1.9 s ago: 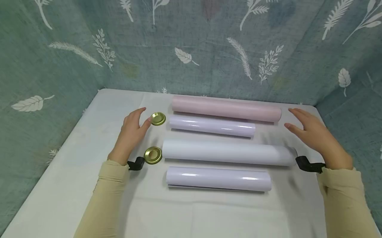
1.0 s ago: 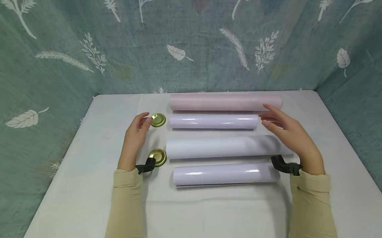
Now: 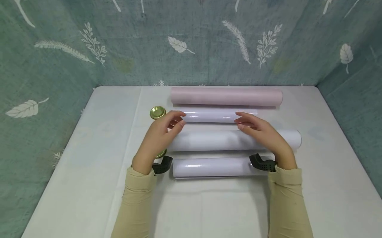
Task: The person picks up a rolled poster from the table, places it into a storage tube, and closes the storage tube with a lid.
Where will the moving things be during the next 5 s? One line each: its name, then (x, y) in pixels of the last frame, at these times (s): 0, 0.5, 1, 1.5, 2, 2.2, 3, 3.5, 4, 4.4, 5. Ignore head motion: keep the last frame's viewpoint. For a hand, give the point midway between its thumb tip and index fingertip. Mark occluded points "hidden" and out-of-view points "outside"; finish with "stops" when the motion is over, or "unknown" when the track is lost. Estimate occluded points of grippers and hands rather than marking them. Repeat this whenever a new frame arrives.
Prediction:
glossy lavender rolled poster: (222, 167) (222, 167) (222, 167) (222, 167) (222, 167) (222, 168) (211, 157) (196, 150) (191, 150) (182, 148) (173, 145)
white storage tube: (234, 141) (234, 141) (234, 140) (240, 139) (243, 138) (243, 138) (245, 137) (250, 137) stops
left hand: (178, 120) (189, 139) (189, 147) (195, 152) (200, 162) (202, 161) (180, 149) (167, 141) (159, 136) (145, 129) (135, 124)
right hand: (230, 120) (218, 128) (214, 140) (221, 138) (223, 137) (223, 137) (224, 136) (228, 136) (231, 135) (231, 136) (228, 135)

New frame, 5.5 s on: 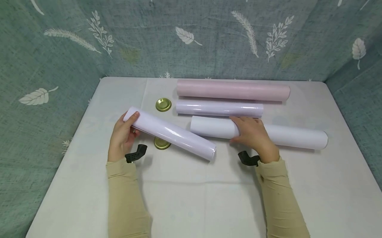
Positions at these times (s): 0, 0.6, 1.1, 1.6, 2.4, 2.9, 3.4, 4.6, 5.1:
glossy lavender rolled poster: (171, 134) (167, 132) (158, 130) (150, 129) (140, 128) (138, 125) (141, 124) (146, 123) (147, 124)
left hand: (129, 112) (124, 111) (118, 110) (105, 111) (93, 114) (88, 119) (92, 118) (101, 117) (106, 117)

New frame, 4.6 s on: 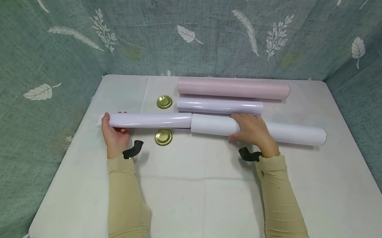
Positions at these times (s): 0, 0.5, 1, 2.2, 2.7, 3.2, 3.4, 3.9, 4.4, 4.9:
glossy lavender rolled poster: (147, 120) (148, 121) (148, 121) (146, 117) (143, 112) (143, 113) (142, 113) (143, 117) (143, 120) (148, 121)
white storage tube: (258, 130) (258, 129) (258, 129) (258, 126) (254, 124) (252, 123) (251, 124) (250, 128) (251, 132) (251, 132)
left hand: (103, 113) (108, 113) (107, 113) (106, 111) (123, 108) (124, 107) (121, 107) (114, 107) (103, 107) (107, 109)
right hand: (222, 128) (222, 128) (222, 128) (222, 124) (221, 121) (219, 122) (218, 124) (216, 129) stops

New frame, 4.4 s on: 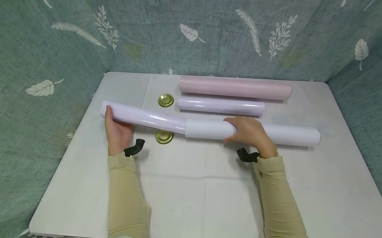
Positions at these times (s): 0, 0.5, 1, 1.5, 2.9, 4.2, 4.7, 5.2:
glossy lavender rolled poster: (144, 118) (149, 119) (152, 121) (154, 122) (159, 121) (161, 122) (163, 122) (164, 124)
left hand: (105, 104) (109, 107) (111, 108) (117, 109) (129, 110) (134, 111) (138, 112) (143, 114)

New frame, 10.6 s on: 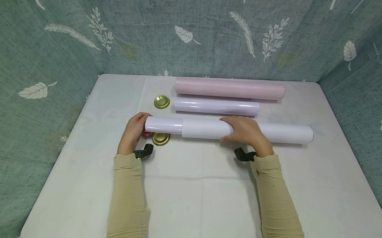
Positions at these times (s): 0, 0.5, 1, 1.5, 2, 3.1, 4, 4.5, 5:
left hand: (143, 116) (144, 115) (145, 115) (147, 116) (148, 116) (150, 117) (153, 117) stops

